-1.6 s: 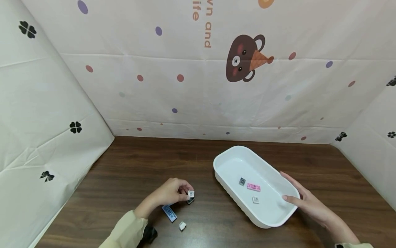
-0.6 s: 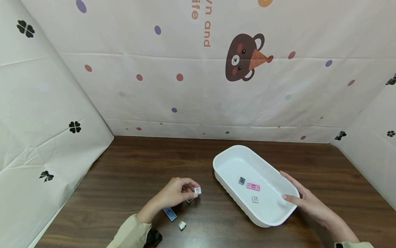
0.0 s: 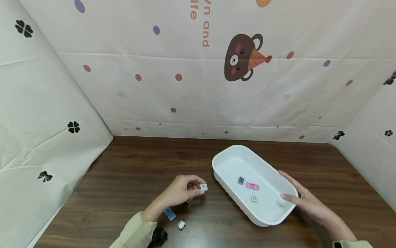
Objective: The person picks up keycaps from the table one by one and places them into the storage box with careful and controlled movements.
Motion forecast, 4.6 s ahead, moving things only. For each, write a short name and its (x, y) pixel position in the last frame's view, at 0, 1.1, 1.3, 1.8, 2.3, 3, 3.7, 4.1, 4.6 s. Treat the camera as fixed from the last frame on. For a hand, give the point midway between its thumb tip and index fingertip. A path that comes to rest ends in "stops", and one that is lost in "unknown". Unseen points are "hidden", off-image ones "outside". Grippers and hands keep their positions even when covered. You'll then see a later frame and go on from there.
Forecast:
white square keycap: (204, 187) (220, 179) (225, 179) (232, 177) (241, 177) (250, 180) (248, 191) stops
left hand: (206, 191) (223, 183) (227, 182) (235, 180) (244, 180) (252, 183) (254, 183) (252, 182) (251, 185)

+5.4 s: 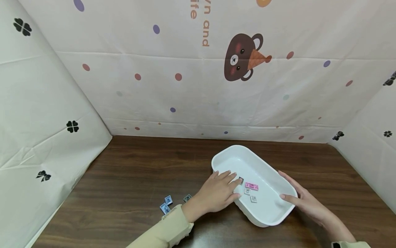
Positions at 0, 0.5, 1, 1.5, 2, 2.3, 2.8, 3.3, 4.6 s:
left hand: (244, 189) (236, 192) (226, 193) unknown

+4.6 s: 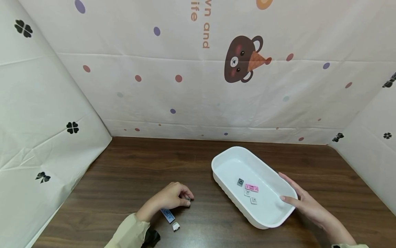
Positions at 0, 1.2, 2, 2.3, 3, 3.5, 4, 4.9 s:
dark gray square keycap: (189, 202) (195, 190) (202, 185) (208, 183) (219, 182) (228, 181) (236, 179) (245, 178)
left hand: (192, 204) (199, 193) (208, 187) (213, 186) (225, 185) (234, 184) (242, 181) (253, 181)

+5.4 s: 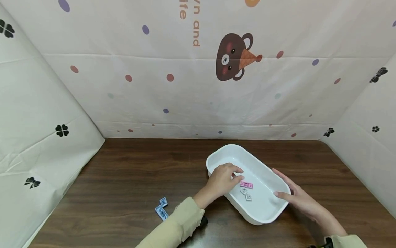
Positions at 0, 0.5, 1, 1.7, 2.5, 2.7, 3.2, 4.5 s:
left hand: (245, 177) (244, 177) (240, 178) (229, 184) (215, 191) (210, 192) (199, 195) (172, 194)

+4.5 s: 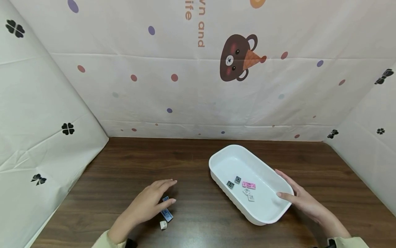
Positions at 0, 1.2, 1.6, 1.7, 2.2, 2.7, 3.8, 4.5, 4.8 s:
small blue square keycap: (166, 199) (166, 199) (167, 202) (167, 202) (165, 206) (165, 204) (184, 196) (198, 189) (203, 186)
left hand: (176, 193) (173, 202) (171, 204) (171, 204) (169, 204) (167, 208) (187, 200) (202, 191) (207, 189)

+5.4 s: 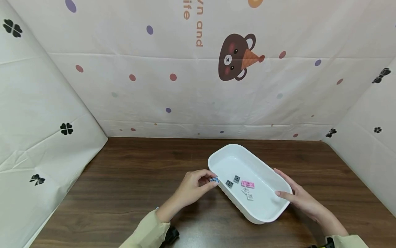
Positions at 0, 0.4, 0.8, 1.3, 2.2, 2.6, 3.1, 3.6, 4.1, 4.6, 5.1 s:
small blue square keycap: (214, 180) (222, 178) (230, 178) (240, 179) (237, 185) stops
left hand: (219, 183) (227, 180) (235, 180) (245, 182) (249, 183) (250, 186) (249, 190) (246, 193) (239, 196) (226, 199) (209, 198)

